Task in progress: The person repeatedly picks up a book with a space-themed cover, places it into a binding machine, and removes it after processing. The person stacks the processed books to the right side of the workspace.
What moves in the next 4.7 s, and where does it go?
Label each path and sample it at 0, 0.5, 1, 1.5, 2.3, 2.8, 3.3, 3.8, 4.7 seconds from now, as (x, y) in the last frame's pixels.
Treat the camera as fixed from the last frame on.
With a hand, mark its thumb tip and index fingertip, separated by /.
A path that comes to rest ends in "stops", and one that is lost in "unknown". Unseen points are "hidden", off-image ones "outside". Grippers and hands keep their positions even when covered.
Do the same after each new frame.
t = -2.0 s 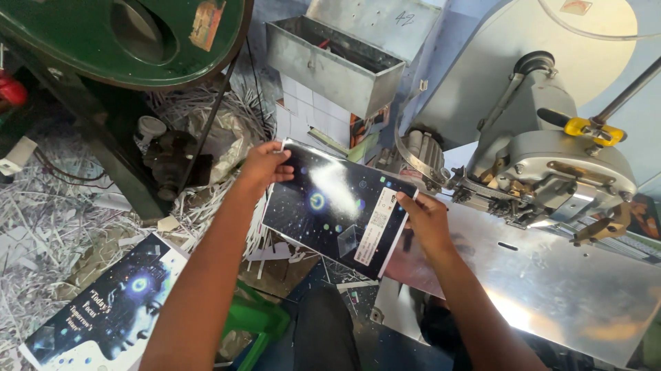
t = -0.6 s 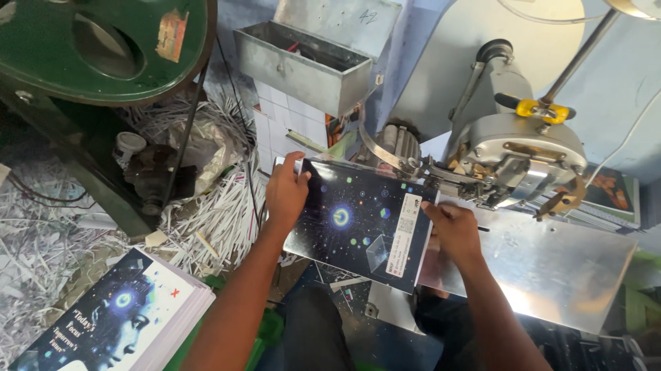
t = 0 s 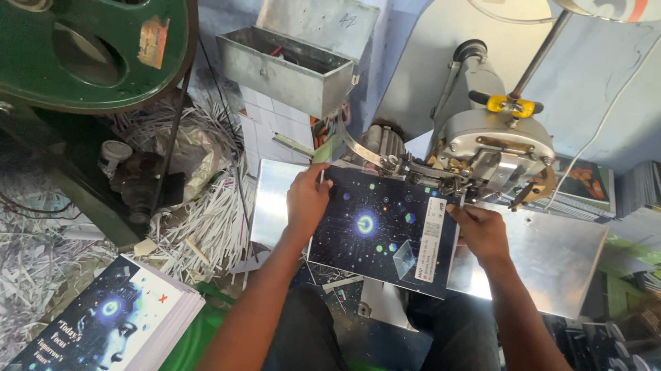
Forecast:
space-themed book: (382, 230) (402, 233) (405, 233) (403, 234) (442, 245) (466, 250) (467, 251) (491, 256) (515, 260)
left hand: (329, 183)/(326, 165) (350, 187)/(346, 167) (352, 188)/(349, 170) (352, 189)/(349, 170) (386, 213)/(393, 192) (407, 216)/(414, 197) (408, 215)/(415, 196) (429, 223)/(437, 202) (449, 224)/(457, 207)
right hand: (451, 208)/(448, 215) (473, 217)/(494, 214) (475, 219)/(484, 195) (476, 220)/(484, 194) (517, 229)/(527, 205) (490, 233)/(495, 199) (489, 233)/(495, 199) (495, 227)/(506, 201) (491, 229)/(497, 201)

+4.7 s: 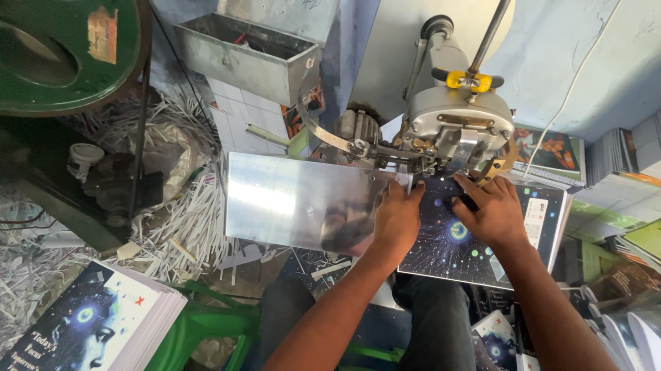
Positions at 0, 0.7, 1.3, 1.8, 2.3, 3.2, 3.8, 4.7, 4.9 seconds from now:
space-themed book: (478, 233) (489, 234) (543, 232) (618, 225) outside (631, 221) outside outside outside
left hand: (415, 203)/(422, 185) (428, 213)/(433, 188) (534, 252)/(522, 236) (657, 207)/(626, 192) (618, 165)/(628, 171) (575, 163)/(581, 174) (551, 189)/(557, 192) (532, 209)/(531, 215) (532, 209)/(532, 215)
right hand: (456, 204)/(460, 176) (492, 219)/(489, 176) (554, 219)/(551, 190) (649, 225)/(656, 221) (606, 244)/(653, 192) (629, 305)/(611, 295) outside outside outside

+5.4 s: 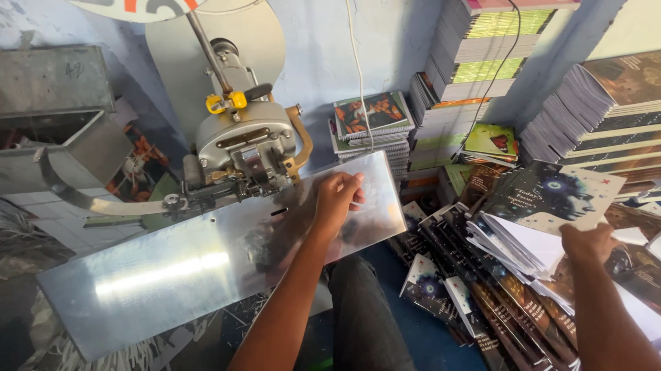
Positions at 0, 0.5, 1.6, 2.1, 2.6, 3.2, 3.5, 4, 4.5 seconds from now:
left hand: (360, 177)/(359, 189) (343, 181)/(349, 189) (200, 247)/(211, 237) (118, 294)/(129, 281) outside/(61, 362) outside outside outside outside
right hand: (563, 230)/(609, 230) (509, 194)/(533, 176) (238, 251)/(221, 237) (169, 261)/(139, 246) (138, 284)/(103, 258) (144, 281)/(109, 255) (146, 279)/(110, 254) (149, 274)/(115, 249) (150, 273)/(117, 249)

